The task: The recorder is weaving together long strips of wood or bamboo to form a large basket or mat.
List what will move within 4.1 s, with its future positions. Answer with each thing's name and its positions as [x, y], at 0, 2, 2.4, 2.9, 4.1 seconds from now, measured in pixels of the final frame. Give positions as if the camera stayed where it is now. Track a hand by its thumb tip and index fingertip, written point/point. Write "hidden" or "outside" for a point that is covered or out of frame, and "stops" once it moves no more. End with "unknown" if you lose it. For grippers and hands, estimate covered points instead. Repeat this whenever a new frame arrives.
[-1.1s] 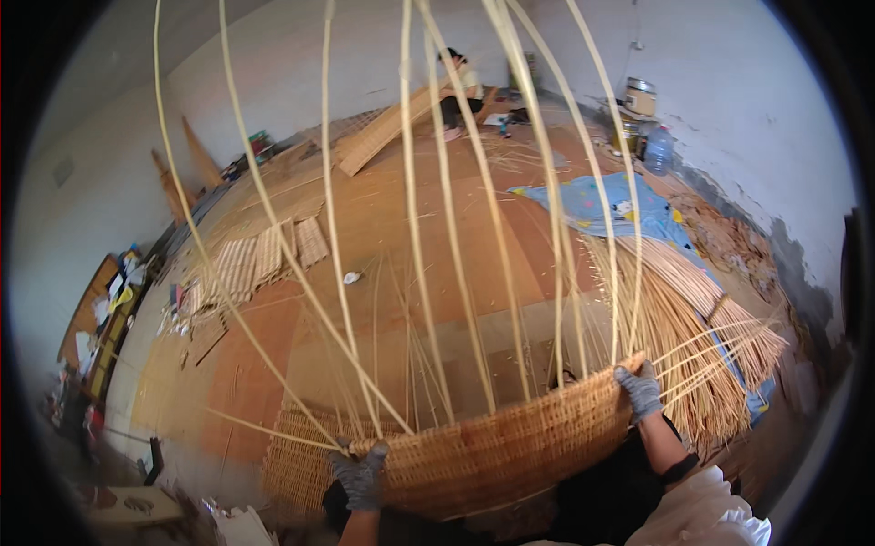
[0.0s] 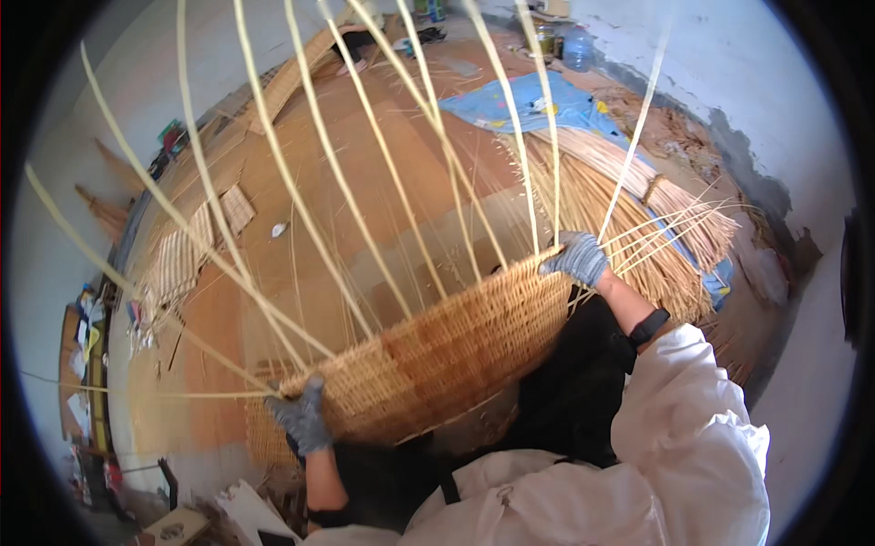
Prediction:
woven wicker panel with long protruding rods: [437, 358] [413, 345] [392, 355] [460, 353] [444, 377]
left hand: [315, 371]/[278, 377] [287, 366]/[284, 359] [283, 364]/[283, 357] [313, 382]/[288, 373] [358, 362]/[349, 330]
right hand: [540, 271]/[549, 245] [598, 445]/[597, 444] [601, 396]/[599, 401] [658, 357]/[657, 361] [300, 270]/[323, 278]

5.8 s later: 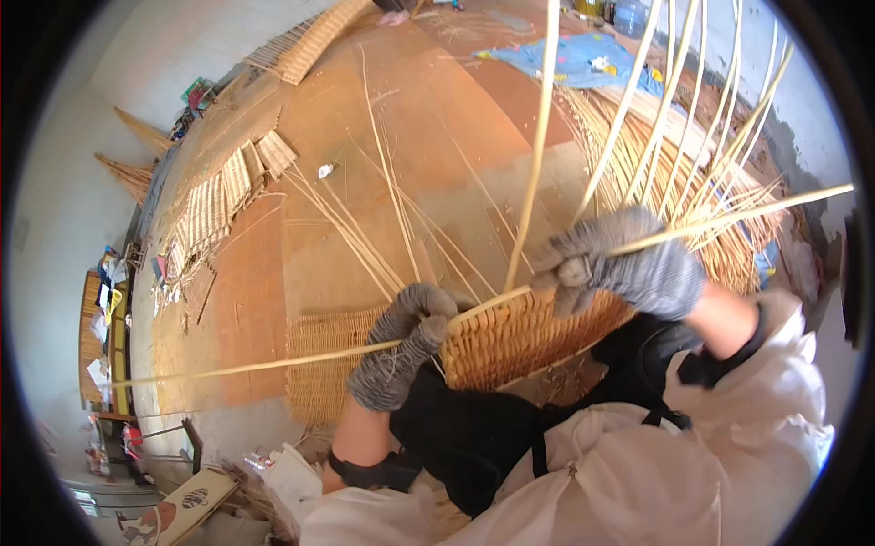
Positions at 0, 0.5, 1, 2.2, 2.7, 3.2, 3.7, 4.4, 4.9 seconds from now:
woven wicker panel with long protruding rods: [554, 325] [607, 308] [597, 304] [550, 344] [519, 354] [535, 337] [548, 332] [548, 333] [538, 340]
left hand: [450, 324]/[450, 303] [462, 316]/[450, 308] [463, 301]/[448, 292] [462, 354]/[454, 314] [457, 355]/[446, 315] [454, 356]/[441, 309] [467, 348]/[468, 316] [482, 346]/[467, 340] [484, 331]/[470, 320]
right hand: [560, 283]/[532, 268] [538, 310]/[536, 289] [513, 295]/[536, 281] [439, 293]/[441, 292] [417, 216]/[419, 213] [467, 314]/[459, 302] [552, 283]/[543, 279] [586, 300]/[573, 289] [456, 272]/[461, 269]

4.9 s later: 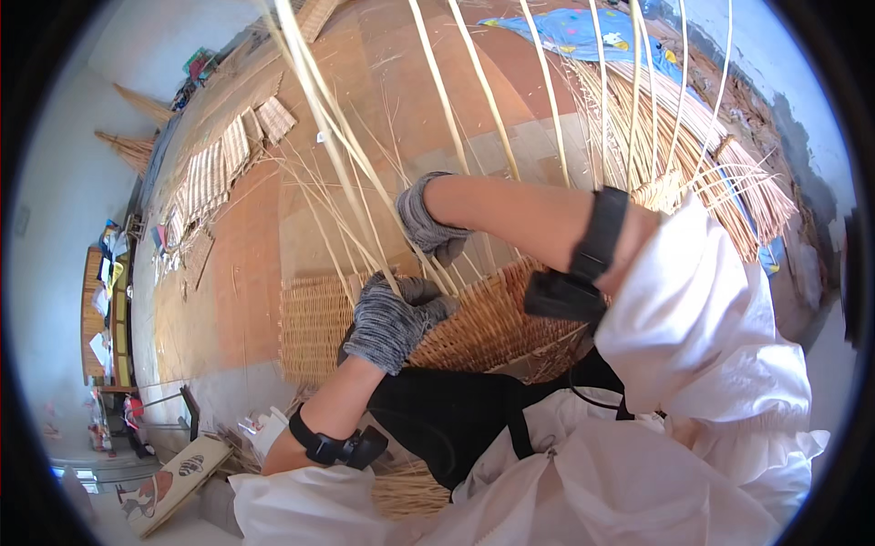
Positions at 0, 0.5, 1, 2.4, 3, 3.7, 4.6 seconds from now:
woven wicker panel with long protruding rods: [509, 319] [500, 314] [508, 317] [529, 304] [507, 311] [507, 316] [542, 304]
left hand: [451, 308]/[439, 296] [430, 321]/[430, 284] [440, 335]/[441, 289] [448, 292]/[432, 282] [453, 309]/[454, 260] [468, 305]/[471, 267] [517, 295]/[501, 284]
right hand: [422, 247]/[429, 244] [404, 189]/[402, 155] [542, 273]/[528, 267] [439, 228]/[442, 222] [473, 256]/[472, 246] [403, 281]/[382, 268] [602, 256]/[594, 247]

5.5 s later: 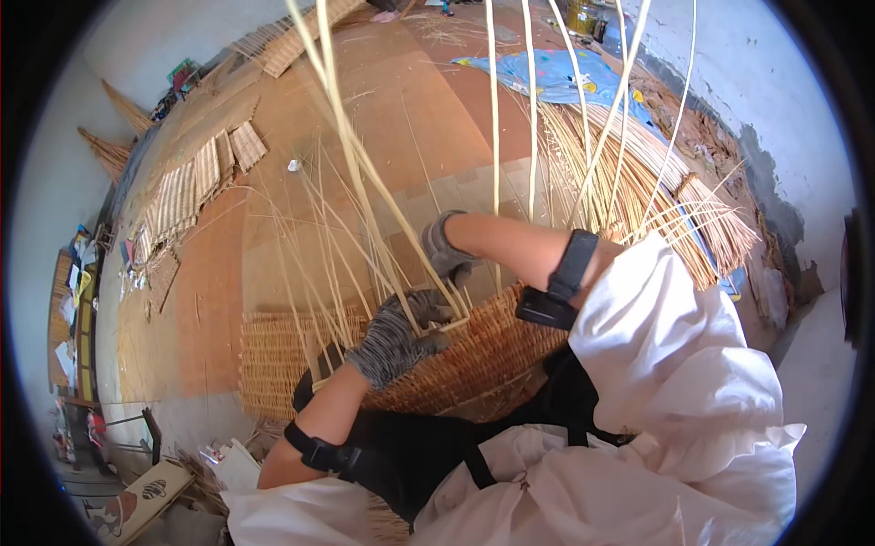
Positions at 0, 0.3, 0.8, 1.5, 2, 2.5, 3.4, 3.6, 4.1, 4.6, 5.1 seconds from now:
woven wicker panel with long protruding rods: [472, 355] [460, 357] [483, 351] [499, 348] [484, 363] [475, 350] [472, 350] [481, 355] [499, 349] [492, 343] [480, 347]
left hand: [448, 338]/[440, 307] [435, 338]/[432, 300] [445, 352]/[431, 302] [495, 324]/[476, 317] [471, 345]/[461, 330] [465, 310]/[460, 288] [457, 324]/[453, 277] [489, 330]/[493, 285] [509, 304]/[497, 299] [508, 294]/[494, 277] [504, 293]/[491, 250]
right hand: [435, 286]/[440, 285] [439, 245]/[432, 227] [524, 273]/[515, 270] [571, 288]/[561, 282] [545, 385]/[534, 370] [471, 225]/[474, 214] [548, 270]/[533, 267] [573, 296]/[566, 285] [591, 280]/[586, 275] [505, 212]/[506, 197] [525, 257]/[516, 235]

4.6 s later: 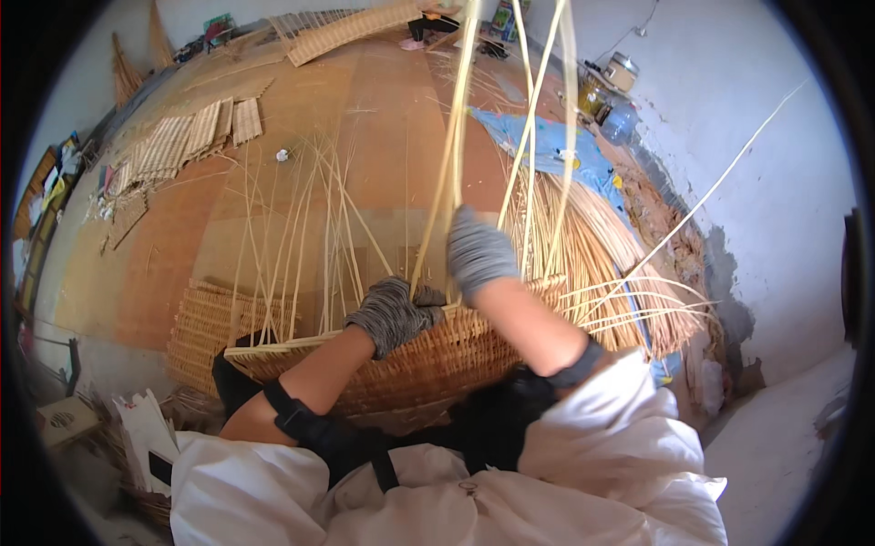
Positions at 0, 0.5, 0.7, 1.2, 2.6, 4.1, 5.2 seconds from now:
woven wicker panel with long protruding rods: [417, 362] [406, 364] [407, 365] [389, 368] [421, 368] [429, 356] [424, 356]
left hand: [442, 320]/[434, 304] [440, 319]/[438, 280] [439, 317]/[442, 278] [409, 360]/[426, 307] [460, 313]/[441, 307] [472, 323]/[472, 306] [478, 295]/[470, 278]
right hand: [459, 247]/[464, 235] [466, 290]/[464, 270] [431, 250]/[407, 222] [435, 281]/[438, 281] [522, 287]/[509, 277] [582, 305]/[569, 294] [486, 261]/[495, 254]

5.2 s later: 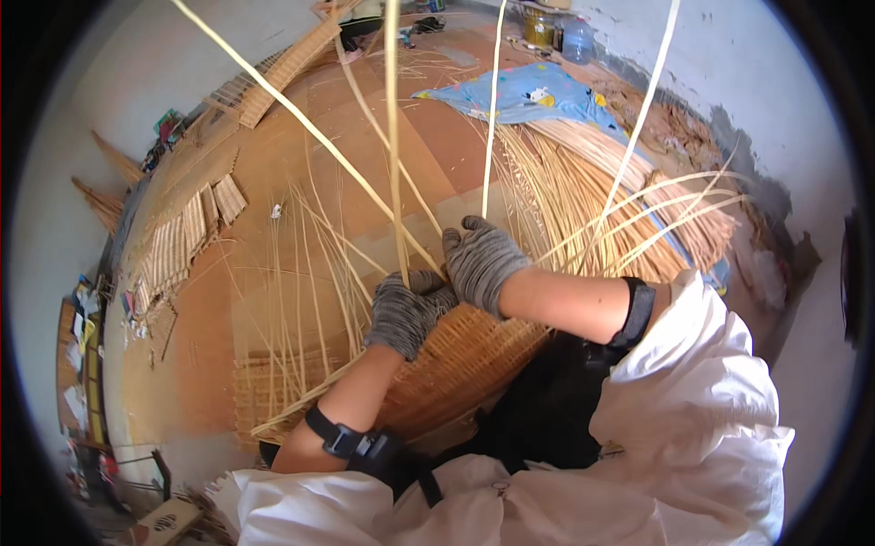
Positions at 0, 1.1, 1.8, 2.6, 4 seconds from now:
woven wicker panel with long protruding rods: [424, 375] [416, 371] [466, 352] [471, 352] [461, 339]
left hand: [457, 297]/[446, 281] [447, 336]/[447, 277] [466, 283]/[466, 273] [474, 262]/[465, 269] [457, 304]/[447, 284]
right hand: [453, 258]/[462, 246] [462, 264]/[458, 254] [536, 227]/[528, 207] [525, 238]/[517, 238] [413, 213]/[393, 208]

